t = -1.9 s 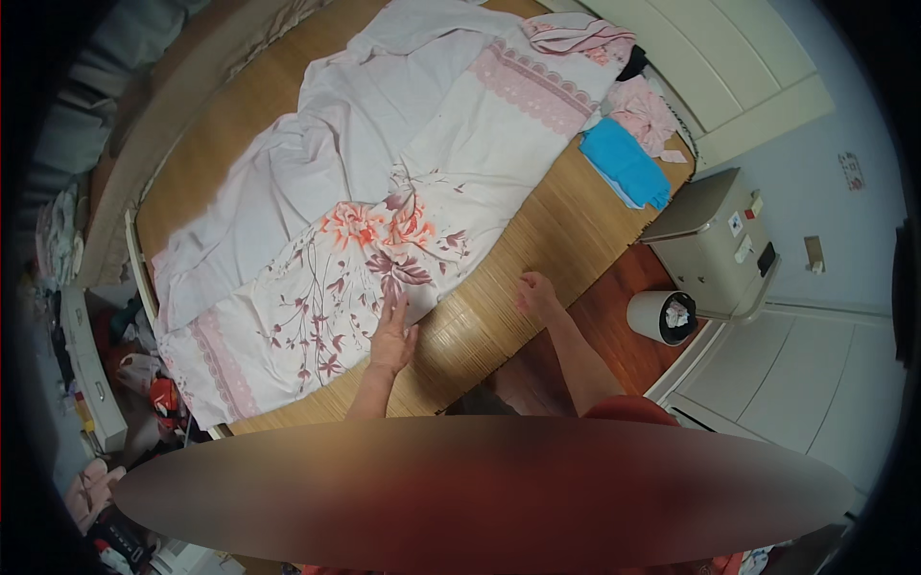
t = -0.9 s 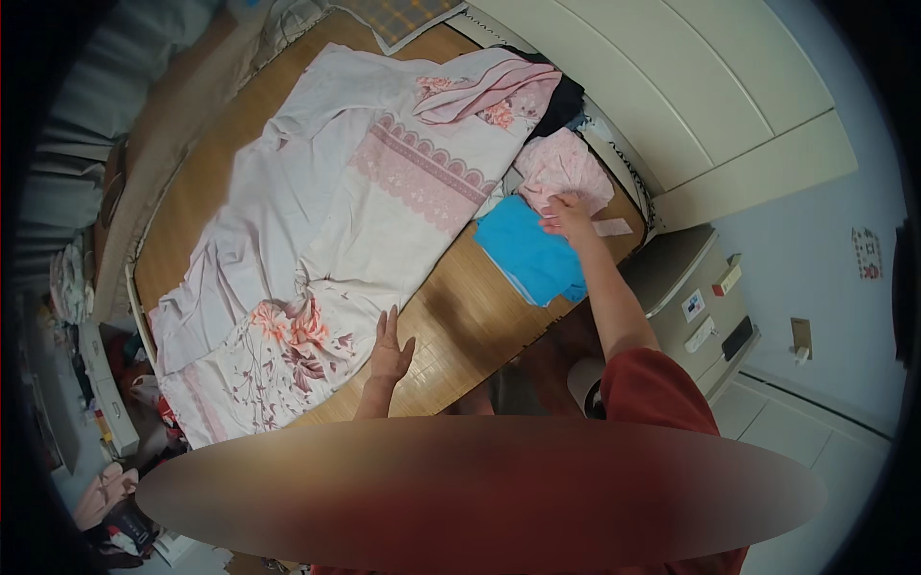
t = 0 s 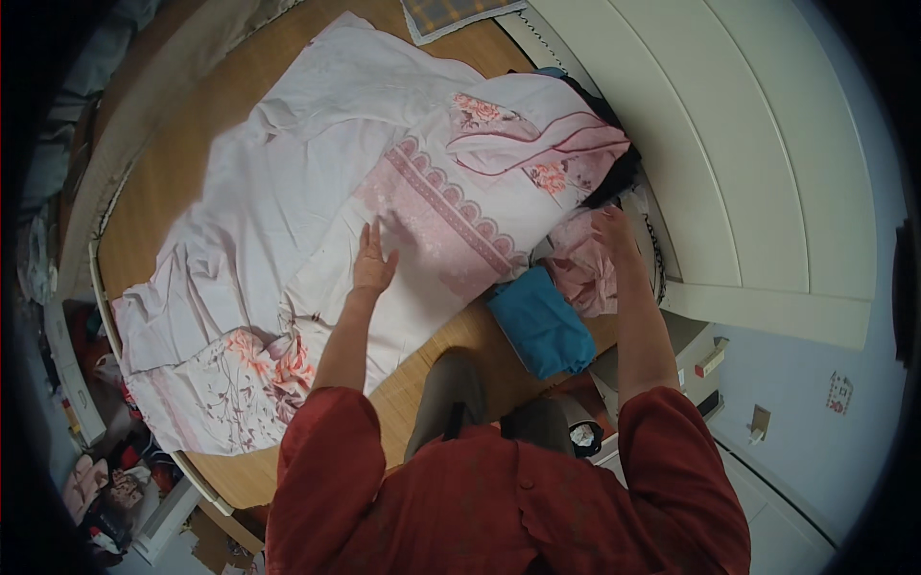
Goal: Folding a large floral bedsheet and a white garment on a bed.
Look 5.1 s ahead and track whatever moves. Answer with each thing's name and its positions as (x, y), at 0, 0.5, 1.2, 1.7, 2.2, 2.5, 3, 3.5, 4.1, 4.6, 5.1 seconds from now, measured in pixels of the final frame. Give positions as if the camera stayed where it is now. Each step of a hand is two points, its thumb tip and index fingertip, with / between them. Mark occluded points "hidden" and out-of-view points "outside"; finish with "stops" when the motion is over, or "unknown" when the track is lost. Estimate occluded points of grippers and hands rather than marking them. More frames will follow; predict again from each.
white and pink floral bedsheet: (338, 244) (339, 252) (381, 269) (416, 251) (475, 263) (446, 281) (372, 275) (389, 248) (392, 242) (387, 238) (392, 252)
left hand: (395, 252)/(374, 218) (368, 194)/(357, 183) (472, 264)/(472, 232) (567, 199)/(564, 207) (560, 198)/(547, 170) (616, 203)/(600, 192) (386, 201)/(359, 187) (313, 128)/(286, 114) (320, 145)/(302, 122) (317, 136)/(305, 119) (292, 130)/(284, 131)
right hand: (590, 220)/(598, 207) (574, 161)/(572, 158) (687, 280)/(680, 273) (696, 276)/(685, 268) (702, 276)/(690, 263) (679, 247)/(672, 236) (679, 269)/(668, 259) (652, 373)/(669, 356) (570, 400)/(571, 381) (494, 254)/(498, 227) (454, 228)/(454, 195)

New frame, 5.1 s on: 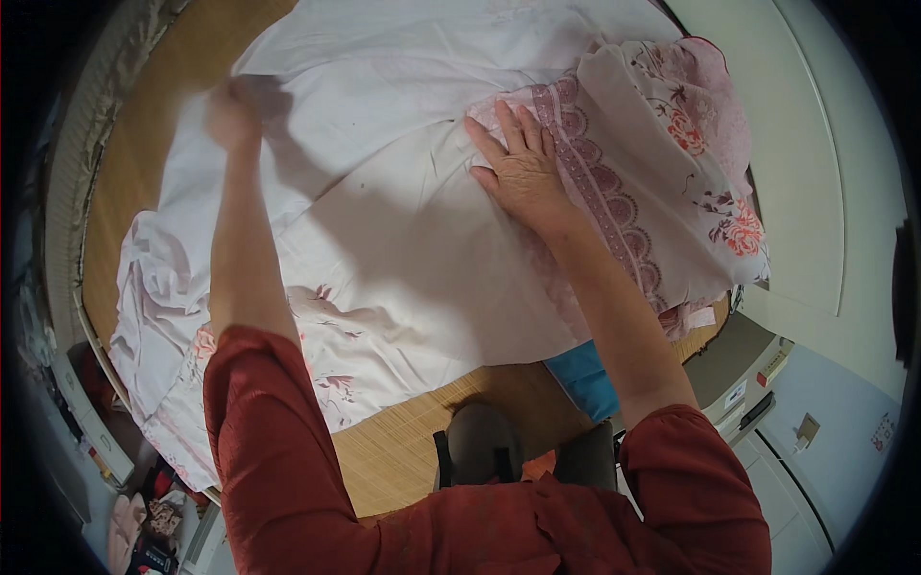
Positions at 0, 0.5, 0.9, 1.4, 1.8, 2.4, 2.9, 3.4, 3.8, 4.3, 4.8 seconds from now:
white and pink floral bedsheet: (403, 208) (390, 270) (426, 246) (419, 271) (450, 262) (546, 269) (491, 285) (404, 314) (319, 374) (287, 348) (274, 399)
left hand: (237, 78)/(232, 83) (474, 334)/(478, 325) (432, 330)/(399, 297) (426, 378)/(421, 350) (391, 139)/(387, 143) (699, 296)/(721, 275) (503, 348)/(504, 344) (454, 388)/(445, 372) (402, 432)/(366, 413) (297, 431)/(265, 427) (267, 434)/(249, 428)
right hand: (478, 170)/(473, 123) (429, 169)/(463, 118) (413, 185)/(415, 167) (416, 212)/(424, 176) (541, 260)/(540, 236) (751, 301)/(727, 269) (695, 233)/(693, 217) (717, 249)/(703, 238) (604, 364)/(606, 340) (299, 275)/(310, 238) (257, 362)/(259, 359)

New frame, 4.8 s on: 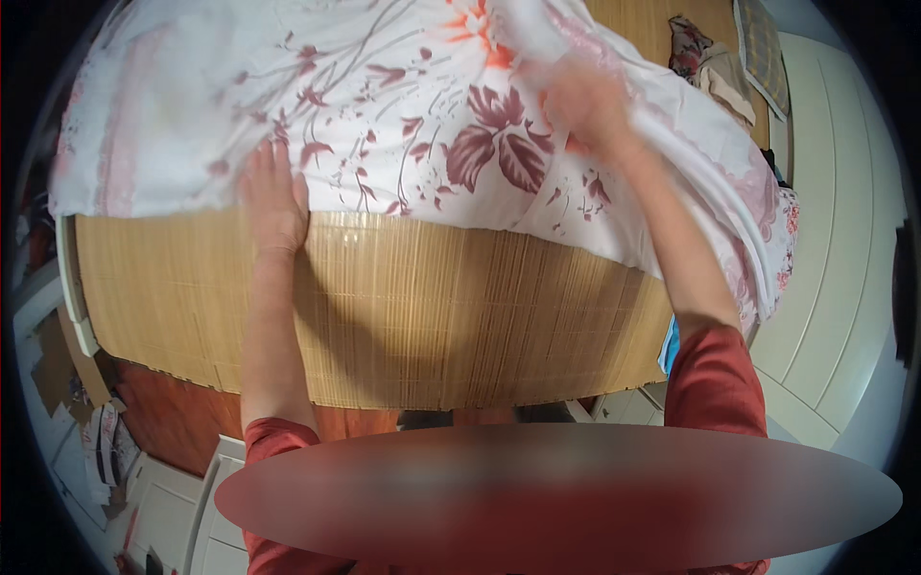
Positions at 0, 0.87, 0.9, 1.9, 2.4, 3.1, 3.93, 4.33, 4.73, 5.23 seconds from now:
white and pink floral bedsheet: (525, 129) (458, 88) (458, 88) (240, 86) (182, 91) (292, 95) (92, 114) (93, 107) (139, 120) (163, 121)
left hand: (295, 175)/(278, 142) (353, 170)/(359, 173) (342, 188)/(348, 188) (111, 164)/(122, 177) (118, 204)/(99, 213) (123, 212)/(105, 219) (115, 84)/(97, 79) unknown
right hand: (553, 87)/(552, 89) (501, 253)/(498, 217) (496, 257)/(494, 219) (332, 230)/(322, 182) (295, 206)/(303, 172) outside (101, 224)/(102, 219) (93, 201)/(89, 190) (130, 231)/(134, 229) (187, 95)/(190, 64)

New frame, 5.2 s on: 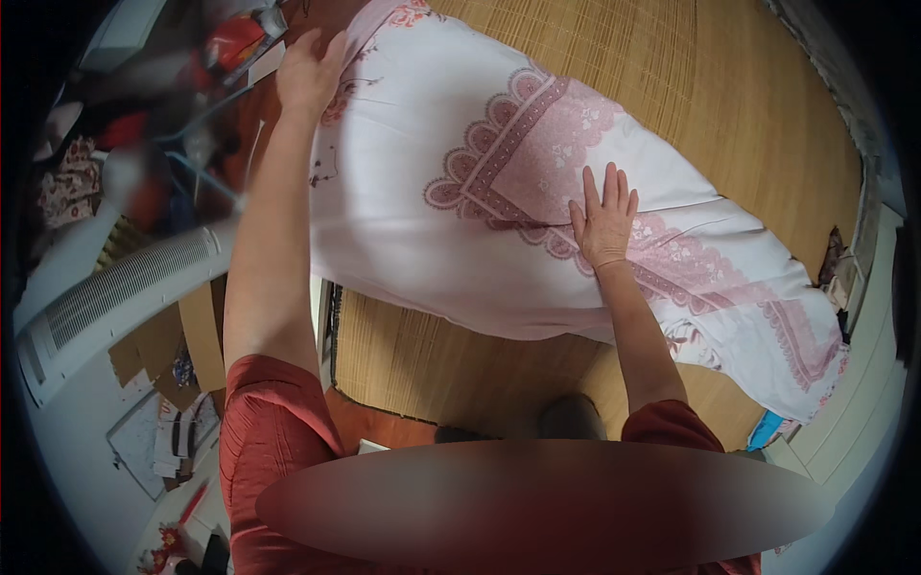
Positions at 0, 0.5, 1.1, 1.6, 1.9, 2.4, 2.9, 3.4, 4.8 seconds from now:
white and pink floral bedsheet: (576, 230) (593, 236) (610, 234) (642, 255) (652, 255) (651, 254) (641, 247) (623, 240) (664, 253)
left hand: (341, 34)/(314, 32) outside (269, 85)/(252, 69) (462, 53)/(448, 41) (414, 41)/(393, 45) (404, 38)/(386, 47) (401, 38)/(381, 45) (405, 38)/(385, 46) (360, 342)/(343, 310)
right hand: (582, 200)/(597, 169) (572, 208)/(586, 174) (573, 209)/(590, 175) (716, 272)/(735, 263) (714, 320)/(718, 317) (731, 286)/(736, 282) (756, 256)/(770, 244) (721, 170)/(729, 157) (612, 373)/(625, 348)

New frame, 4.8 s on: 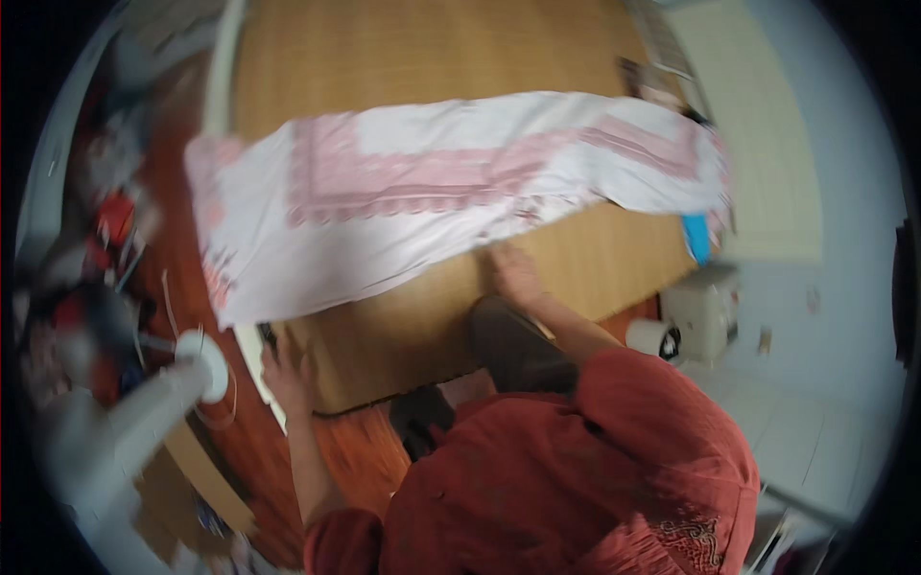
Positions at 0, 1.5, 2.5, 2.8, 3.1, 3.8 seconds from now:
white and pink floral bedsheet: (482, 172) (482, 172) (463, 188) (443, 194) (430, 193) (401, 188)
left hand: (304, 361)/(279, 339) (253, 492)/(221, 477) (142, 307)/(134, 273) (171, 233)/(177, 201) (217, 179)/(232, 145) (258, 75)/(269, 73)
right hand: (500, 273)/(492, 247) (378, 378)/(374, 358) (266, 296)/(272, 272) (282, 304)/(294, 301) (275, 317)/(283, 330) (301, 286)/(322, 284)

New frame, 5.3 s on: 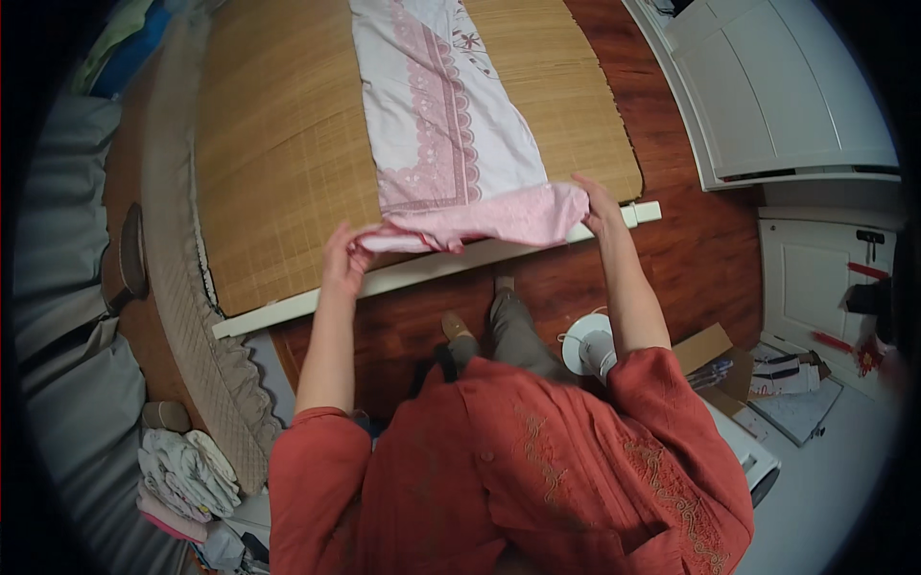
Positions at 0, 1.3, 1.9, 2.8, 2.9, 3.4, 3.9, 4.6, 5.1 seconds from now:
white and pink floral bedsheet: (446, 137) (442, 141) (441, 169) (429, 128) (432, 137) (432, 132) (434, 118) (425, 107) (410, 97)
left hand: (350, 229)/(346, 221) (383, 234)/(387, 250) (379, 308)/(379, 317) (390, 213)/(371, 214) (396, 231)/(379, 236) (383, 180)/(356, 173) (391, 172)/(366, 162) (401, 175)/(377, 170) (401, 176)/(378, 170)
right hand: (572, 182)/(568, 174) (552, 193)/(557, 202) (564, 273)/(565, 279) (517, 177)/(529, 173) (523, 189)/(534, 186) (498, 113)/(511, 109) (477, 27)/(486, 31) (336, 51)/(338, 51) (357, 102)/(361, 101)

